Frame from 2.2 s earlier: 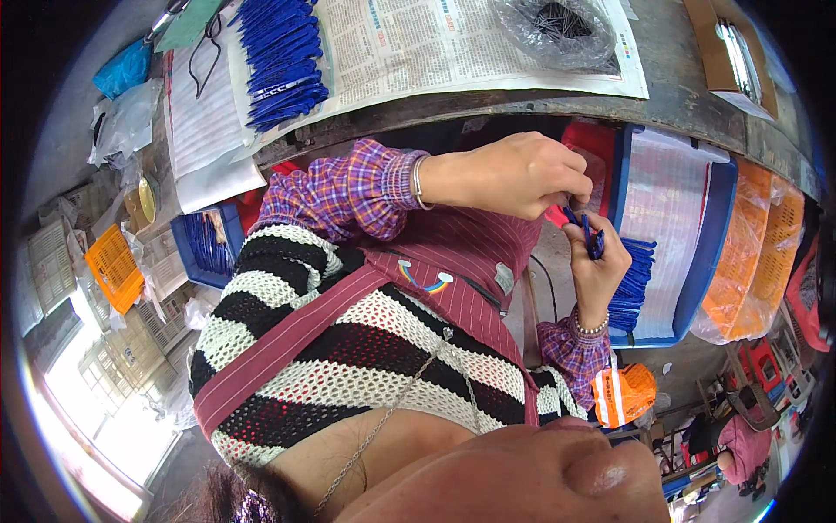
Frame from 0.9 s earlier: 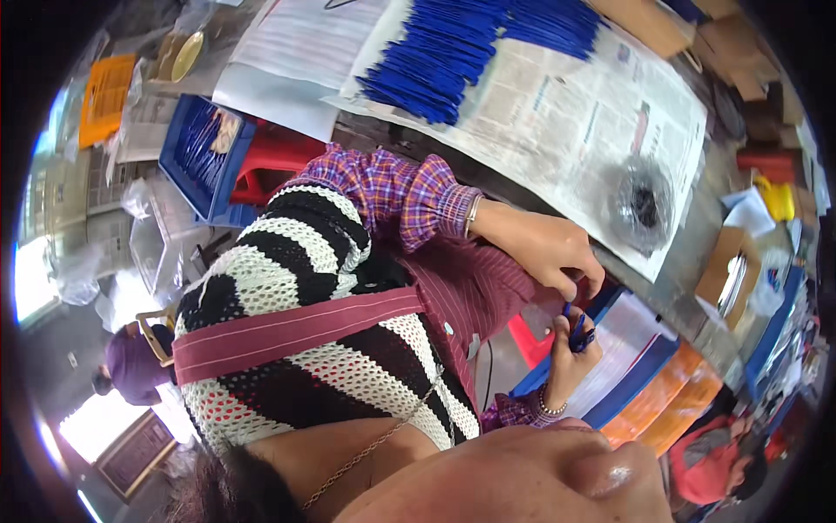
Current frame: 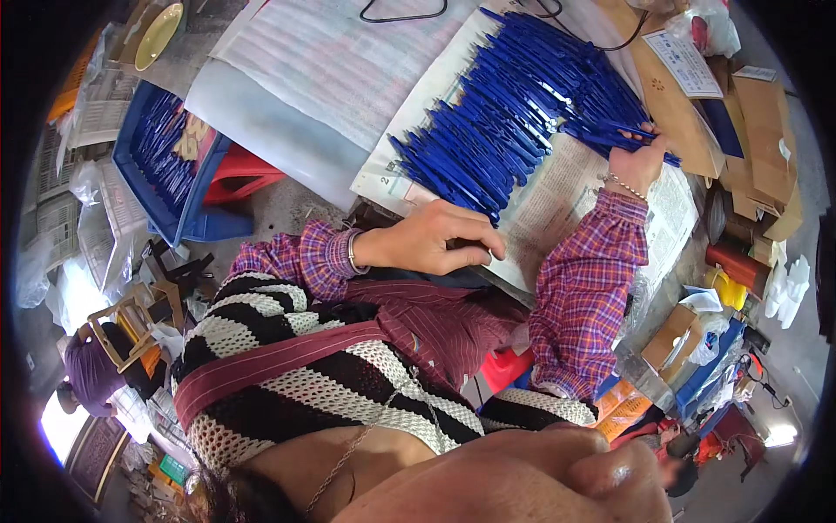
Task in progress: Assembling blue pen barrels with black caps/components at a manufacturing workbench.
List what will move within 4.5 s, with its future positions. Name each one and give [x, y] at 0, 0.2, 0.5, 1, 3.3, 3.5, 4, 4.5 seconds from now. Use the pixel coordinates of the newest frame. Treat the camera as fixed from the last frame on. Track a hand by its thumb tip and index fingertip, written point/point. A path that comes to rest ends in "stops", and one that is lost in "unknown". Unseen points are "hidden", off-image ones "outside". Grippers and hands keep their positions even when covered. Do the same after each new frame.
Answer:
bunch of blue pen barrels: [619, 139] [623, 141] [607, 142] [561, 155] stops
left hand: [482, 260]/[494, 256] [488, 268]/[501, 264] [482, 271]/[494, 265] [468, 262]/[477, 258] [446, 225]/[458, 220] [509, 277]/[570, 207] [561, 261]/[638, 201] [557, 276]/[647, 239]
right hand: [664, 131]/[653, 127] [672, 138]/[656, 128] [657, 140]/[656, 136] [627, 163]/[628, 155] unknown

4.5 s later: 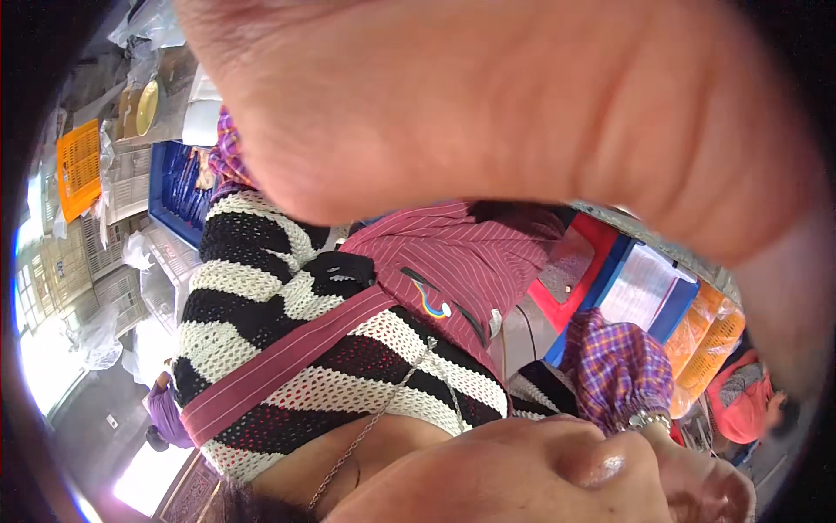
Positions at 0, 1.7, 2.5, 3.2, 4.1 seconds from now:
left hand: [502, 184]/[728, 43] [492, 215]/[520, 210] [616, 142]/[631, 142] [616, 141]/[625, 142] [624, 137]/[630, 140]

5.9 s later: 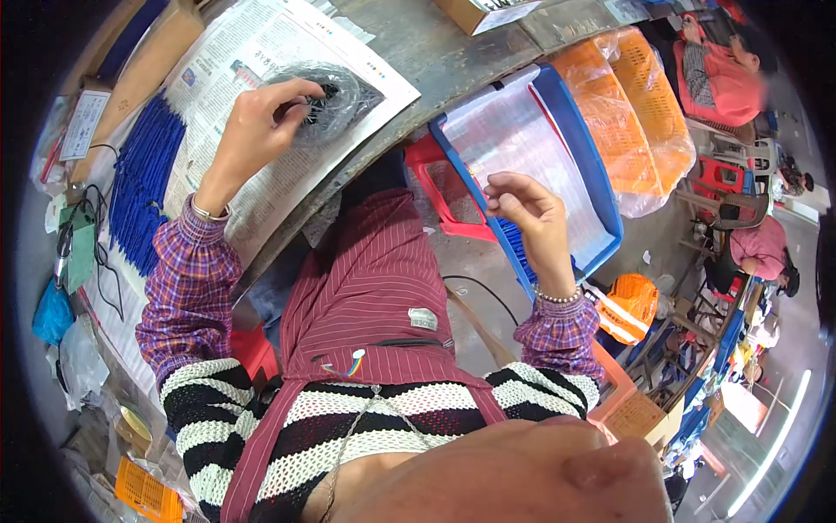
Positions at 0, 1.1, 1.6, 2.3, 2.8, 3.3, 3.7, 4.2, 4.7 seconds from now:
left hand: [296, 109]/[315, 93] [309, 116]/[323, 98] [292, 108]/[302, 88] [314, 86]/[319, 74] [300, 90]/[302, 78] [376, 176]/[390, 163] [389, 182]/[393, 163] [386, 184]/[389, 164] [383, 188]/[388, 171]
right hand: [499, 198]/[491, 179] [726, 357]/[783, 274] unknown

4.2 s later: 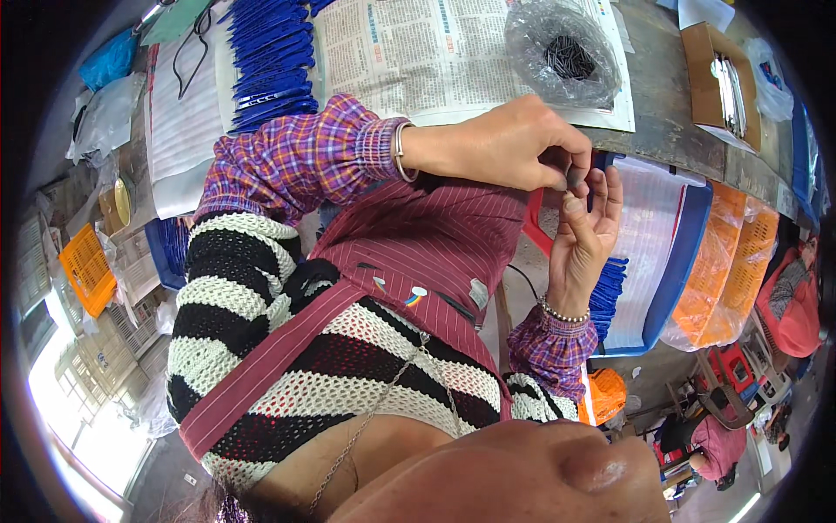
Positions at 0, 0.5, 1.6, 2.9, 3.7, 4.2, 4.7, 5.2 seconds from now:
blue pen barrel: hidden hidden hidden [622, 262] [583, 270] [568, 257] [563, 243] [566, 242]
small black springs: [572, 180] [569, 179] [560, 176] [570, 189] [581, 249] [567, 228] [565, 229] hidden
left hand: [560, 184]/[575, 172] [555, 185]/[575, 179] [549, 169]/[566, 162] [560, 185]/[576, 178] [571, 252]/[585, 247] [557, 228]/[571, 223] [554, 225]/[573, 229] [556, 217]/[566, 202]
right hand: [566, 201]/[608, 169] [554, 199]/[606, 171] [604, 265]/[610, 248] [609, 273]/[614, 254] [571, 278]/[585, 259] [562, 266]/[574, 248] [570, 268]/[576, 244] [574, 267]/[581, 242]

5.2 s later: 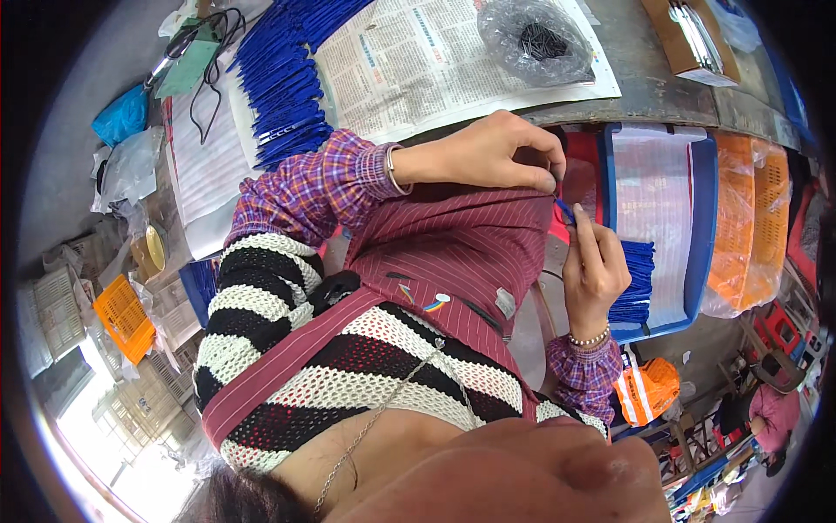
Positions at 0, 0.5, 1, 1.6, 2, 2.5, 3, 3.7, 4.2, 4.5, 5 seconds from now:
blue pen barrel: [566, 212] [589, 224] [616, 252] [621, 251] [625, 249] [631, 247] [605, 242] [593, 242] [583, 242] [571, 239] [588, 233]
blue pen barrel: hidden hidden hidden hidden hidden [612, 227] [580, 221] [567, 222] [563, 220] [557, 220] [568, 214]
left hand: [548, 187]/[555, 173] [541, 163]/[558, 161] [550, 35]/[566, 31] [521, 46]/[535, 40] [524, 44]/[537, 37] [529, 39]/[537, 34] [560, 166]/[586, 164] [548, 207]/[566, 206] [542, 208]/[564, 206] [546, 213]/[569, 212] [556, 215]/[576, 203]
right hand: [580, 236]/[578, 207] [583, 230]/[590, 216] [620, 257]/[622, 240] [616, 254]/[615, 242] [622, 253]/[626, 243] [610, 236]/[612, 228] [577, 227]/[586, 219] [566, 227]/[576, 217] [565, 230]/[573, 216] [571, 241]/[570, 215] [564, 228]/[565, 218]

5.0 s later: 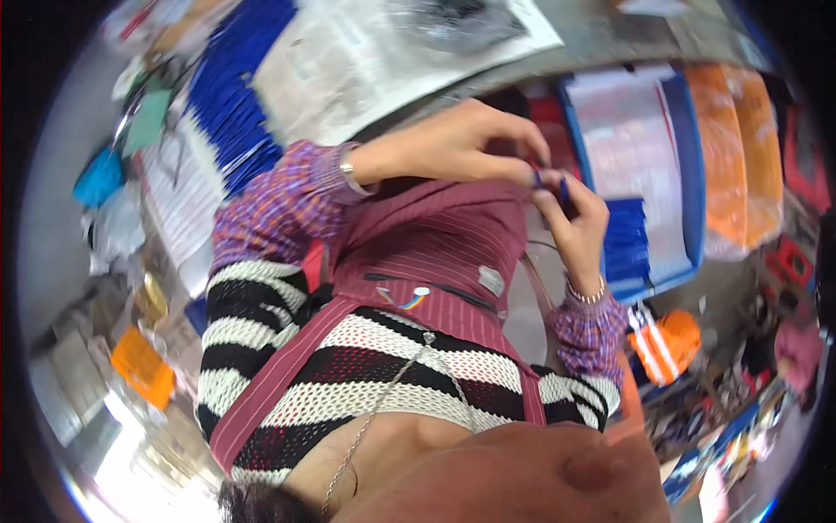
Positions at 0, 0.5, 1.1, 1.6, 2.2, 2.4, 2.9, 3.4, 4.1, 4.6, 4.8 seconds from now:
blue pen barrel: [564, 194] [624, 209] hidden hidden [672, 323] [605, 318] hidden hidden [636, 320] [660, 329] [673, 302]
left hand: [521, 180]/[541, 163] [495, 94]/[508, 86] [430, 29]/[443, 18] [512, 97]/[538, 94] [555, 171]/[566, 171] [562, 183]/[573, 184] [551, 176]/[565, 180] [553, 189]/[562, 191] [555, 187]/[561, 185] [573, 127]/[582, 119] [460, 18]/[468, 11]
right hand: [537, 193]/[536, 182] [611, 205]/[613, 194] [615, 225]/[610, 205] [615, 224]/[611, 207] [672, 303]/[672, 293] [625, 306]/[618, 296] [604, 285]/[599, 276] [631, 280]/[626, 273] [658, 301]/[652, 298] [673, 308]/[672, 299] [666, 283]/[665, 278]

